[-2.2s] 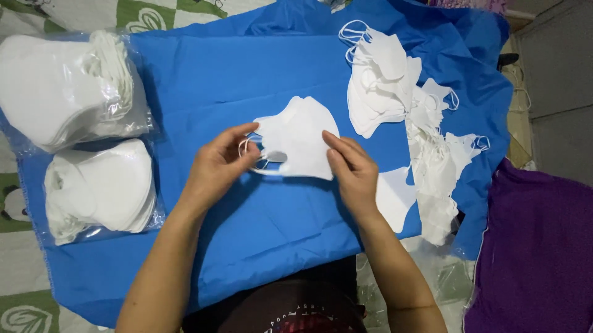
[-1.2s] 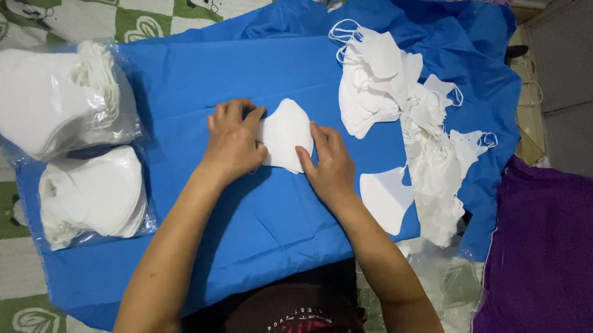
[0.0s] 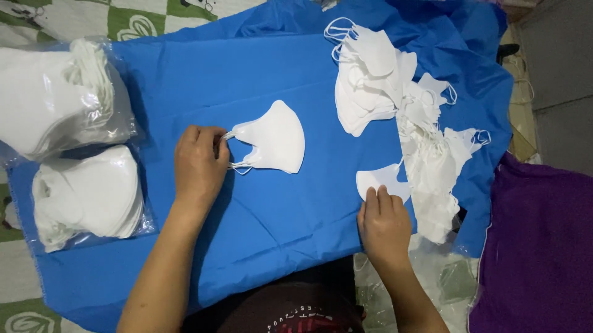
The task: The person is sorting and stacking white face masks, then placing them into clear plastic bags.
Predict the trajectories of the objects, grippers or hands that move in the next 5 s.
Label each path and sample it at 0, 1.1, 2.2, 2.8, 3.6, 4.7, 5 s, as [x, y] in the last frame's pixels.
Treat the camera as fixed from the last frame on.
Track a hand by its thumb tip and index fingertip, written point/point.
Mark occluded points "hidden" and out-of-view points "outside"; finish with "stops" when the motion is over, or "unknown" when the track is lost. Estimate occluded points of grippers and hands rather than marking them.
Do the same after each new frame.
white face mask: [381, 183] [305, 179] [270, 135] [269, 141] [269, 141] hidden hidden
white face mask: [374, 53] [374, 53] [374, 53] [374, 53] [314, 108] [257, 129] [264, 123]
left hand: [221, 143]/[222, 134] [268, 185]/[270, 171] [228, 137]/[226, 124] [232, 142]/[229, 118] [227, 145]/[214, 93] [229, 147]/[226, 132] [232, 148]/[228, 128]
right hand: [365, 201]/[369, 188] [337, 168]/[339, 165] [300, 139]/[288, 138] [373, 102]/[366, 89] [334, 148]/[332, 150] [291, 153]/[280, 148] [319, 130]/[313, 123]

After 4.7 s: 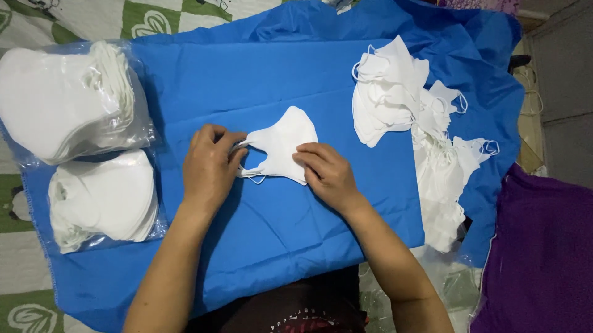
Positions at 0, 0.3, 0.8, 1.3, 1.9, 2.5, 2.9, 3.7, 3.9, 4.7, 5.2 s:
white face mask: [285, 144] [298, 144] [298, 144] [298, 144] [298, 144] hidden hidden hidden hidden hidden hidden
white face mask: [390, 63] [390, 63] [395, 66] [401, 62] [328, 153] [295, 148] [283, 142] [298, 142] [298, 142] [298, 142] hidden
white face mask: hidden hidden hidden hidden [405, 91] [405, 91] [405, 91] [405, 93] [415, 95] [281, 159] [295, 146]
left hand: [243, 152]/[242, 137] [246, 152]/[244, 132] [249, 146]/[237, 124] [248, 146]/[238, 126] [314, 195]/[294, 136] [247, 147]/[244, 136] [239, 151]/[234, 134] [251, 147]/[232, 130] [251, 148]/[232, 130] [287, 187]/[277, 145] [242, 147]/[240, 127]
right hand: [306, 160]/[295, 155] [336, 139]/[330, 132] [432, 90]/[435, 80] [423, 88]/[426, 83] [349, 179]/[339, 156] [311, 136]/[323, 110] [293, 136]/[306, 112] [424, 106]/[438, 105] [432, 110]/[454, 95] [321, 155]/[324, 123] [321, 142]/[322, 119]

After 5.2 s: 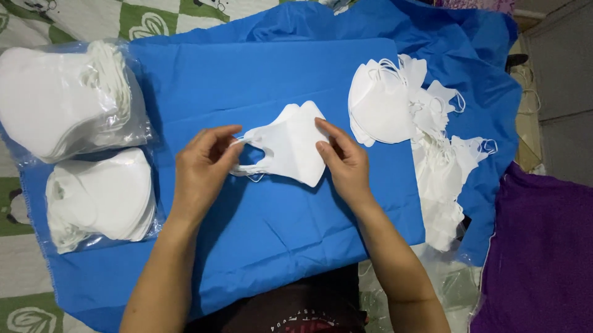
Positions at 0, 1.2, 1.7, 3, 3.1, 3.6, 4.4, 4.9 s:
white face mask: [384, 111] [384, 111] [383, 109] [358, 162] [328, 180] [287, 146] stops
left hand: [242, 149]/[240, 129] [251, 150]/[237, 131] [250, 151]/[236, 133] [236, 163]/[229, 109] [215, 174]/[245, 114] [244, 152]/[240, 132] [243, 155]/[245, 129] [245, 150]/[250, 130]
right hand: [320, 143]/[321, 121] [375, 134]/[380, 123] [371, 132]/[377, 133] [378, 181]/[375, 179] [351, 205]/[348, 204] [319, 150]/[310, 146] [329, 145]/[321, 137] [375, 145]/[381, 130]

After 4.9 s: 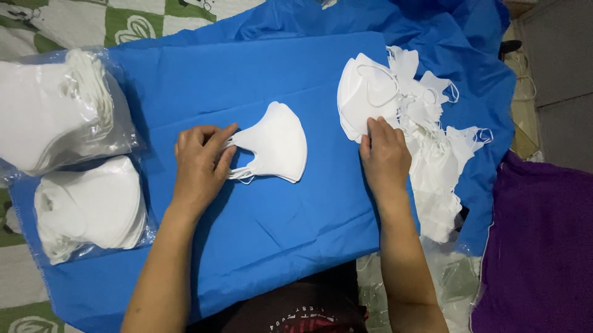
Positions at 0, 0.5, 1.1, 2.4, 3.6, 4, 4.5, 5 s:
white face mask: [370, 98] [362, 98] [342, 166] [275, 143] [275, 143] [275, 143] hidden hidden
white face mask: hidden hidden [364, 90] [364, 90] [314, 221] [273, 166] [275, 139] [276, 141]
left hand: [234, 147]/[238, 127] [235, 143]/[239, 124] [247, 173]/[247, 125] [238, 151]/[228, 132] [214, 180]/[241, 122] [259, 176]/[256, 174] [229, 145]/[226, 130] [220, 155]/[230, 131]
right hand: [365, 136]/[371, 120] [367, 126]/[366, 121] [373, 189]/[362, 189] [354, 122]/[357, 110] [340, 200]/[329, 208] [292, 181]/[296, 148] [293, 148]/[295, 127] [290, 150]/[294, 130]

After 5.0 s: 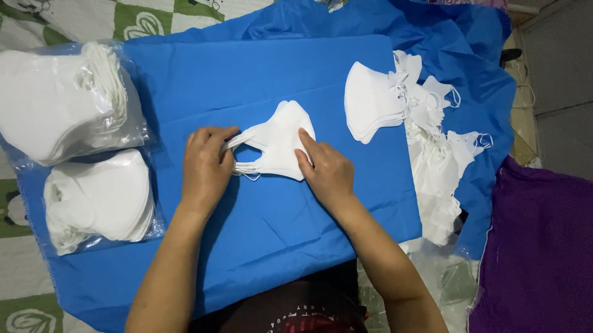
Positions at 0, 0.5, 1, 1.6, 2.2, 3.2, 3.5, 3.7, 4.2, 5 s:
white face mask: [372, 100] [372, 100] [370, 95] [378, 172] [285, 157] [280, 139] [281, 141] [287, 140] [488, 186] [336, 273]
left hand: [227, 153]/[237, 129] [243, 147]/[234, 126] [244, 148]/[236, 128] [253, 162]/[245, 121] [270, 175]/[266, 168] [234, 145]/[238, 133] [239, 143]/[236, 129] [244, 138]/[237, 123] [256, 147]/[248, 126] [319, 289]/[319, 277]
right hand: [296, 150]/[301, 130] [353, 125]/[364, 113] [357, 122]/[363, 116] [397, 153]/[398, 163] [319, 166]/[321, 128] [302, 149]/[306, 126] [302, 150]/[305, 128] [309, 154]/[306, 133] [481, 213]/[510, 184] [369, 263]/[367, 244]

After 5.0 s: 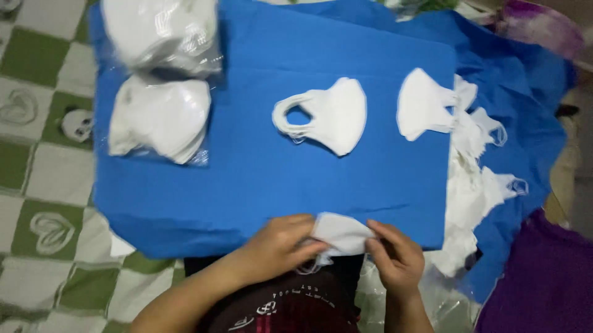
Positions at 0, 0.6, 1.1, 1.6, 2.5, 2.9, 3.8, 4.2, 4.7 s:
white face mask: [341, 234] [98, 240] hidden hidden hidden hidden hidden hidden hidden
white face mask: [423, 105] [423, 105] [423, 105] [412, 90] [325, 122] [329, 108] [324, 111] stops
left hand: [317, 250]/[320, 240] [107, 248]/[105, 253] unknown
right hand: [370, 245]/[372, 226] [409, 115]/[422, 106] [396, 117]/[417, 107] [412, 114]/[416, 106] [348, 133]/[370, 90] [355, 113]/[364, 92] [355, 112]/[372, 90] [391, 113]/[405, 104] [410, 116]/[410, 111]

